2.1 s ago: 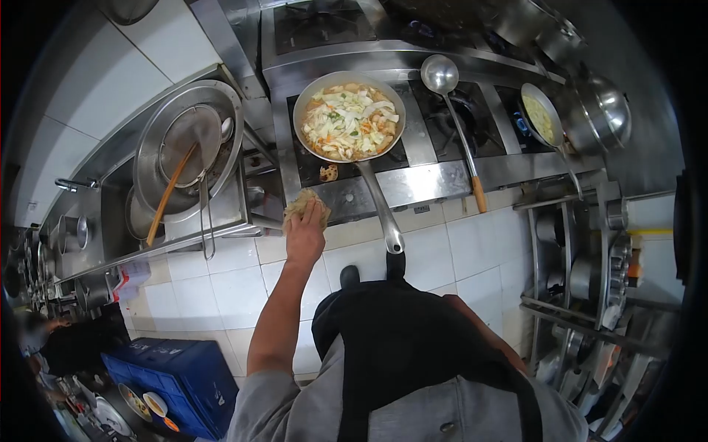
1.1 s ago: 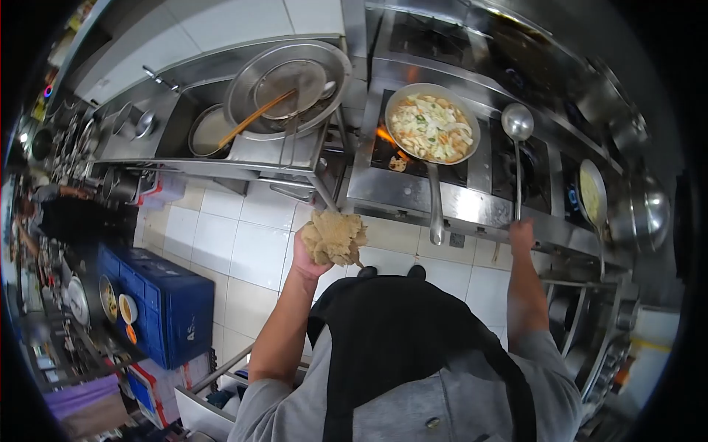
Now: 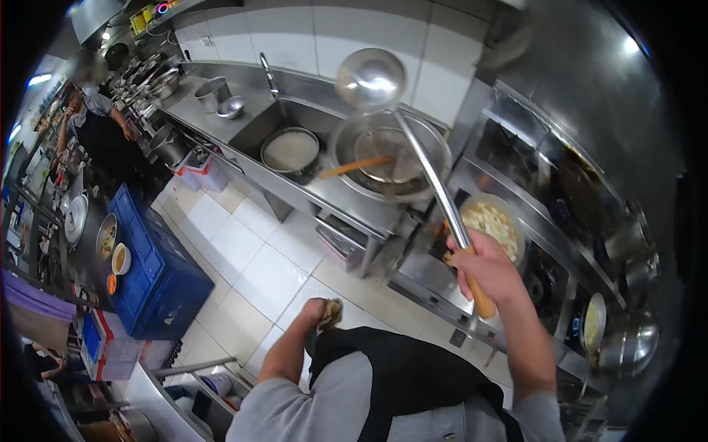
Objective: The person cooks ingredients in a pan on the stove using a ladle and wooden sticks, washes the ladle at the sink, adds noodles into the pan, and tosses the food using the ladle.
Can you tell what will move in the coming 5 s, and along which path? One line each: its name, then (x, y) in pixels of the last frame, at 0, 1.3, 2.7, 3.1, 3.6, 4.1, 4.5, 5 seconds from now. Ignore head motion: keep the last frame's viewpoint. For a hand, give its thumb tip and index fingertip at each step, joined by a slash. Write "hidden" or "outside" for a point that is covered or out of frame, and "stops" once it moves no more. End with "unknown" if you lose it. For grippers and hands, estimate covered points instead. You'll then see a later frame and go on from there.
steel ladle with wooden handle: (426, 166) (282, 83) (279, 95) (264, 141) (268, 147) (282, 174) (380, 334) (463, 364)
crumpled beige cloth: (330, 315) (225, 303) (238, 343) (233, 312) (239, 315) (251, 300) (261, 321) (342, 347)
left hand: (327, 304)/(327, 308) (221, 298)/(224, 304) (235, 340)/(235, 341) (230, 307)/(232, 310) (239, 308)/(239, 310) (250, 298)/(249, 296) (268, 318)/(266, 316) (332, 345)/(327, 344)
right hand: (457, 257)/(454, 246) (302, 94)/(302, 91) (296, 117)/(299, 114) (260, 157)/(265, 158) (265, 173)/(269, 177) (277, 207)/(282, 215) (369, 410)/(374, 412) (455, 408)/(449, 403)

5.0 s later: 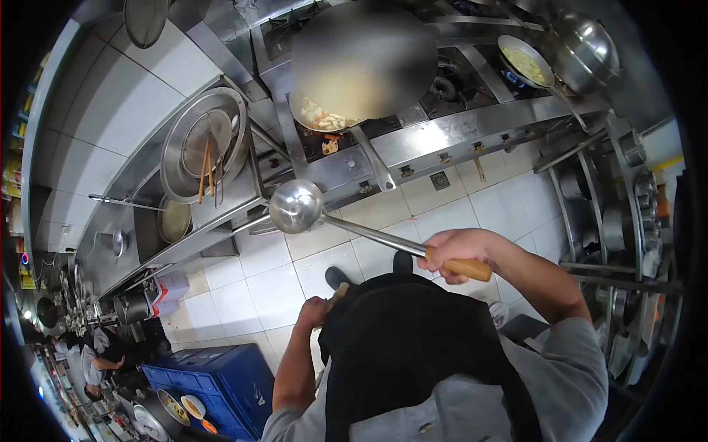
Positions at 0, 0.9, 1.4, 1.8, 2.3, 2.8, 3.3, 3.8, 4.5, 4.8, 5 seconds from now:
steel ladle with wooden handle: (374, 234) (375, 183) (374, 188) (374, 188) (372, 190) (371, 194) (400, 237) (431, 262) (419, 256) (431, 258) (482, 247)
crumpled beige cloth: (336, 295) (324, 311) hidden hidden hidden hidden hidden hidden hidden hidden hidden
left hand: (326, 303)/(325, 305) (318, 311)/(315, 313) (319, 308)/(316, 312) (319, 308)/(315, 312) (320, 309)/(315, 313) (318, 312)/(314, 314) (319, 307)/(315, 311) stops
right hand: (433, 272)/(427, 270) (429, 207)/(426, 213) (426, 214)/(427, 220) (428, 219)/(425, 223) (426, 222)/(423, 226) (425, 224)/(421, 230) (460, 269)/(462, 271) (464, 290)/(468, 288) (456, 283)/(460, 282) (476, 284)/(480, 285) (533, 289)/(534, 289)

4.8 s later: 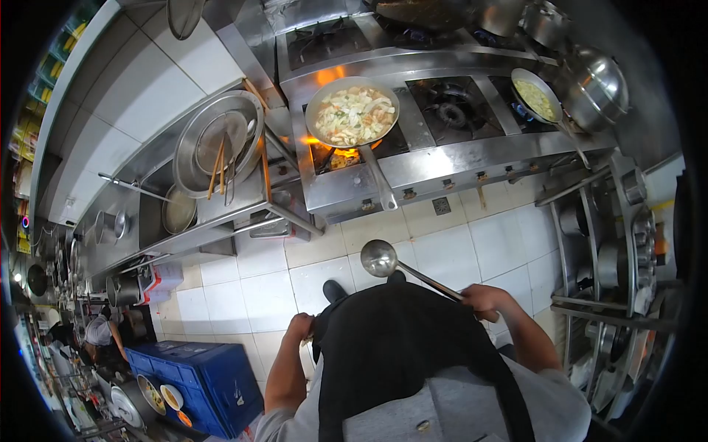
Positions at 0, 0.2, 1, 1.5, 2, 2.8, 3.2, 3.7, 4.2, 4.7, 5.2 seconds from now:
steel ladle with wooden handle: (424, 278) (473, 272) (447, 119) stops
crumpled beige cloth: hidden hidden hidden hidden (271, 328) (267, 287) (271, 317) (272, 307) (266, 309) stops
long wooden chopstick: (216, 168) (216, 168) (216, 168) (216, 168) (212, 154) (348, 195) (347, 191) (343, 188) (344, 185) stops
left hand: (314, 321)/(311, 321) (312, 321)/(310, 319) (295, 342)/(295, 348) (276, 309)/(275, 313) (268, 326)/(269, 326) (264, 283)/(263, 285) (274, 312)/(275, 311) (272, 303)/(271, 301) (264, 307)/(264, 304) (267, 303)/(267, 301) (264, 300)/(265, 300)
right hand: (464, 307)/(468, 309) (518, 316)/(520, 316) (454, 148)/(458, 147) (261, 158)/(271, 158) (208, 181)/(215, 178) (357, 221)/(360, 214) (357, 217)/(359, 211) (355, 214)/(355, 208) stops

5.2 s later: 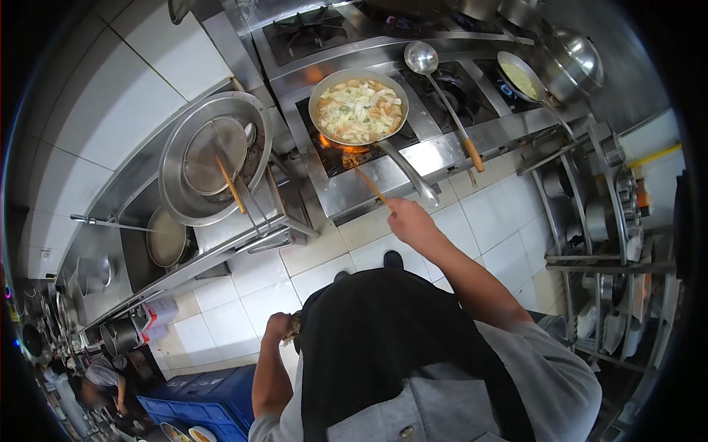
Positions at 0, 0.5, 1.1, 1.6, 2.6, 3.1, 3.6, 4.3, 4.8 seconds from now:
crumpled beige cloth: (292, 327) (292, 326) (290, 326) (290, 325) (293, 313) (340, 268) (370, 265) (401, 262) (437, 242)
long wooden chopstick: (370, 183) (366, 186) (369, 182) (370, 179) (374, 186) (394, 194) (461, 179) (455, 163) (465, 157)
left hand: (290, 320)/(290, 320) (291, 321)/(291, 318) (288, 321)/(288, 318) (288, 321)/(288, 316) (293, 303)/(292, 305) (338, 257)/(337, 261) (409, 254)/(400, 257) (398, 267)/(395, 263) (433, 244)/(426, 248)
right hand: (395, 213)/(393, 208) (390, 212)/(387, 207) (391, 213)/(389, 208) (392, 214)/(389, 207) (391, 215)/(390, 208) (415, 219)/(414, 214) (476, 216)/(474, 212) (466, 199)/(464, 196) (463, 184)/(460, 182)

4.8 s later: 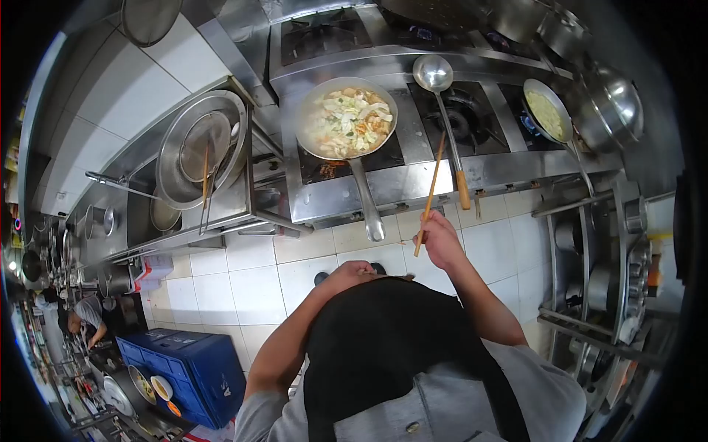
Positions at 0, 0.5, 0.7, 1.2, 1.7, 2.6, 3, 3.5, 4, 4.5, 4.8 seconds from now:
steel ladle with wooden handle: (447, 129) (447, 129) (444, 117) (456, 115) (184, 198) (151, 213) (146, 196) (147, 207) (166, 213) (172, 218) (163, 227)
crumpled beige cloth: (382, 275) (363, 271) (346, 275) (227, 298) (191, 304) (127, 261) (168, 310) (184, 334) (201, 346) (200, 341) (208, 344)
long wooden chopstick: (430, 194) (338, 183) (320, 181) (169, 247) (158, 276) (108, 235) (146, 286) (162, 308) (179, 318) (180, 312) (192, 311)
left hand: (376, 277)/(371, 278) (367, 248)/(370, 248) (342, 256)/(342, 259) (215, 294)/(221, 292) (181, 294)/(188, 296) (120, 254)/(124, 256) (161, 304)/(166, 306) (176, 327)/(182, 330) (193, 339)/(199, 341) (194, 335)/(198, 337) (204, 336)/(208, 338)
right hand: (422, 223)/(421, 220) (349, 227)/(349, 227) (429, 167)/(439, 159) (442, 177)/(443, 168) (158, 285)/(154, 270) (127, 245)/(129, 244) (133, 231)/(133, 223) (128, 239)/(131, 238) (149, 242)/(154, 237) (155, 247)/(161, 243) (143, 260)/(146, 258)

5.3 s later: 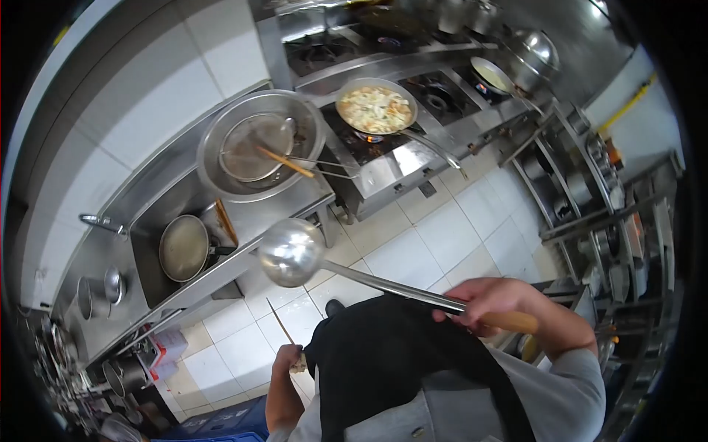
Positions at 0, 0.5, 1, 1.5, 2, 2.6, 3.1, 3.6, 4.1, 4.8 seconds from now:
steel ladle with wooden handle: (382, 285) (502, 205) (485, 134) (485, 105) (481, 106) (489, 104) (511, 67) (473, 87) (475, 81) (459, 91)
crumpled beige cloth: (299, 362) (346, 297) (335, 314) (401, 313) (409, 287) (414, 293) (418, 285) (424, 287) (423, 275) hidden
long wooden chopstick: (281, 324) (336, 265) (313, 275) (364, 278) (370, 258) (376, 262) (381, 252) (386, 258) (383, 250) (389, 160)
left hand: (301, 352)/(301, 353) (344, 303)/(340, 304) (337, 310)/(333, 310) (399, 305)/(395, 306) (407, 284)/(403, 288) (414, 288)/(407, 291) (417, 279)/(412, 281) (421, 278)/(418, 286) (420, 269)/(416, 279) (421, 212)/(412, 215)
right hand: (464, 326)/(441, 322) (506, 272)/(490, 270) (491, 195)/(479, 201) (490, 143)/(483, 152) (489, 141)/(481, 149) (496, 139)/(488, 147) (510, 123)/(503, 123) (467, 125)/(465, 121) (477, 127)/(477, 124) (409, 195)/(411, 201)

